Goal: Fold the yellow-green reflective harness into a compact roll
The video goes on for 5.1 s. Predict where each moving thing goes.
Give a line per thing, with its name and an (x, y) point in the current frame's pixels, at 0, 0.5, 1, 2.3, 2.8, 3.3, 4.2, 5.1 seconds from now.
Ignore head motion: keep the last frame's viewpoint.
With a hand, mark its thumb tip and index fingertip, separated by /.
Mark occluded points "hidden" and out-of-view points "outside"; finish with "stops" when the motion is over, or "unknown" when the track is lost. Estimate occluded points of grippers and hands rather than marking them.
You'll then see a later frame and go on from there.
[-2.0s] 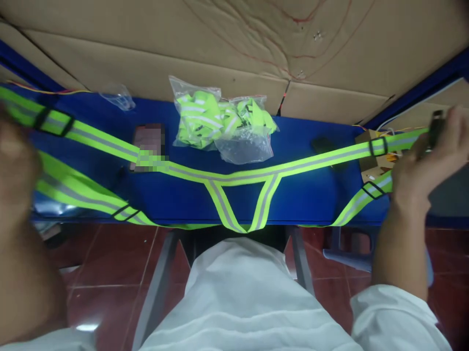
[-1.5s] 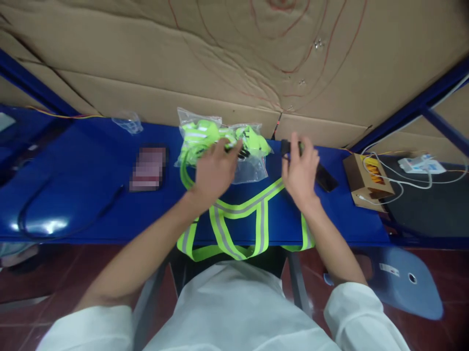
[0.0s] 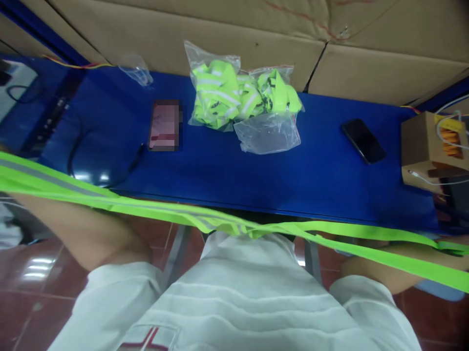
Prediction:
yellow-green reflective harness: hidden hidden (251, 192) (226, 117) (254, 123) (320, 133) (302, 148) (292, 143)

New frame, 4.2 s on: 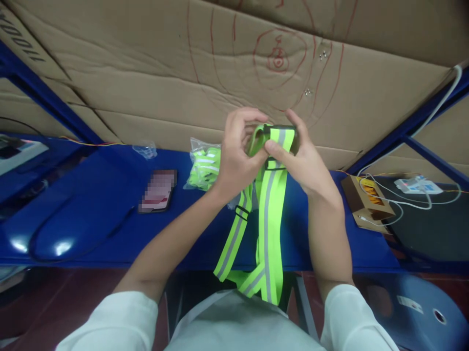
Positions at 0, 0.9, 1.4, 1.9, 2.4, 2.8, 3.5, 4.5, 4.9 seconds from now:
yellow-green reflective harness: (269, 210) (264, 203) (260, 203) (257, 197) (264, 200) (260, 204) (267, 210) (253, 212) (262, 214)
left hand: (277, 137)/(264, 118) (274, 141)/(266, 135) (276, 153)/(277, 147) (270, 138)/(268, 139) (275, 150)/(279, 144) (271, 157)/(275, 151) (283, 164)/(287, 162) (278, 166)/(275, 141) (298, 181)/(295, 169)
right hand: (272, 149)/(281, 108) (274, 141)/(282, 124) (276, 133)/(286, 117) (273, 136)/(276, 122) (266, 136)/(278, 116) (267, 152)/(273, 126) (274, 160)/(265, 138) (265, 143)/(262, 129) (276, 142)/(281, 132)

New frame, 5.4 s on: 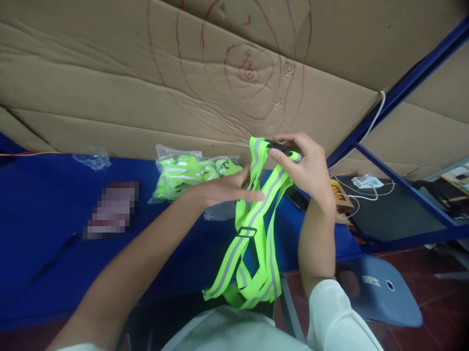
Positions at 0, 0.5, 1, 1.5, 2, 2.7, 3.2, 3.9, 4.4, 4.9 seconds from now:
yellow-green reflective harness: (253, 219) (254, 225) (236, 216) (235, 219) (248, 221) (247, 209) (252, 213) (240, 215) (239, 212) (229, 209)
left hand: (265, 202)/(273, 175) (257, 163)/(258, 159) (251, 158)/(246, 139) (257, 171)/(254, 159) (279, 195)/(278, 181) (267, 177)/(268, 158) (273, 186)/(268, 175) (261, 191)/(255, 184) (252, 169)/(241, 128) (234, 143)/(217, 129)
right hand: (269, 153)/(273, 142) (263, 163)/(269, 118) (250, 148)/(248, 147) (244, 160)/(257, 121) (259, 158)/(256, 153) (262, 149)/(261, 141) (254, 150)/(251, 140) (253, 148)/(256, 150) (254, 152)/(251, 147) (239, 151)/(234, 152)

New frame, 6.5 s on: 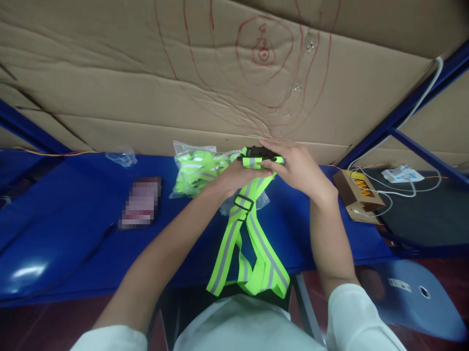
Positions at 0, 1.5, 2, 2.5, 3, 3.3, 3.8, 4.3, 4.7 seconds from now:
yellow-green reflective harness: (248, 214) (249, 212) (250, 215) (250, 224) (253, 213) (250, 210) (249, 202) (240, 206) (247, 205)
left hand: (277, 174)/(273, 162) (279, 186)/(278, 177) (275, 187)/(271, 178) unknown
right hand: (259, 162)/(253, 147) (265, 146)/(266, 141) (249, 170)/(249, 157) (250, 175)/(257, 171) (270, 146)/(275, 157) (275, 138)/(264, 153) (273, 140)/(268, 143) (260, 147)/(248, 152) (256, 151)/(263, 143)

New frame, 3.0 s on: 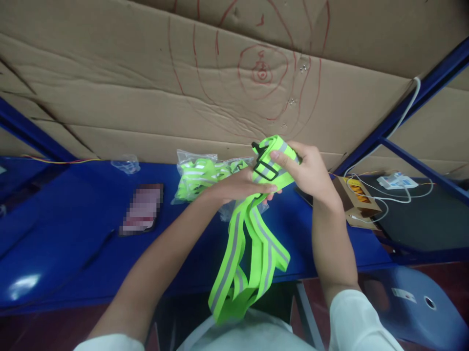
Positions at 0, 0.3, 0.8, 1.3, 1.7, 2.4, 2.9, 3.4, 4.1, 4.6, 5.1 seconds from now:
yellow-green reflective harness: (253, 216) (250, 213) (249, 207) (241, 210) (247, 210) (250, 211) (253, 222) (245, 216) (251, 207) (253, 197) (256, 184)
left hand: (281, 192)/(277, 196) (274, 199)/(272, 198) (267, 193)/(265, 193) (266, 188)/(262, 181) (272, 191)/(271, 190) (278, 193)/(275, 191) (276, 192)/(285, 188) (270, 199)/(277, 197) (278, 196)/(273, 200) (276, 185)/(271, 190) (269, 196)/(270, 197)
right hand: (269, 154)/(273, 164) (273, 147)/(263, 161) (272, 149)/(267, 151) (260, 155)/(249, 159) (256, 159)/(262, 151) (263, 157)/(264, 165) (257, 182)/(259, 180) (253, 162)/(256, 180) (261, 149)/(260, 161) (256, 168)/(258, 149) (263, 153)/(260, 154)

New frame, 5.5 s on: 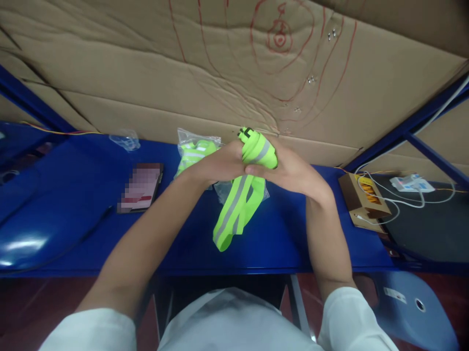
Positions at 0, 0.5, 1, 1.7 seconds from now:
yellow-green reflective harness: (248, 177) (270, 186) (287, 224) (249, 231)
left hand: (272, 171)/(272, 164) (281, 201)/(295, 198) (261, 234)/(257, 235) (259, 219)/(253, 181)
right hand: (246, 169)/(248, 144) (265, 161)/(275, 138) (302, 204)/(284, 208) (244, 239)/(262, 228)

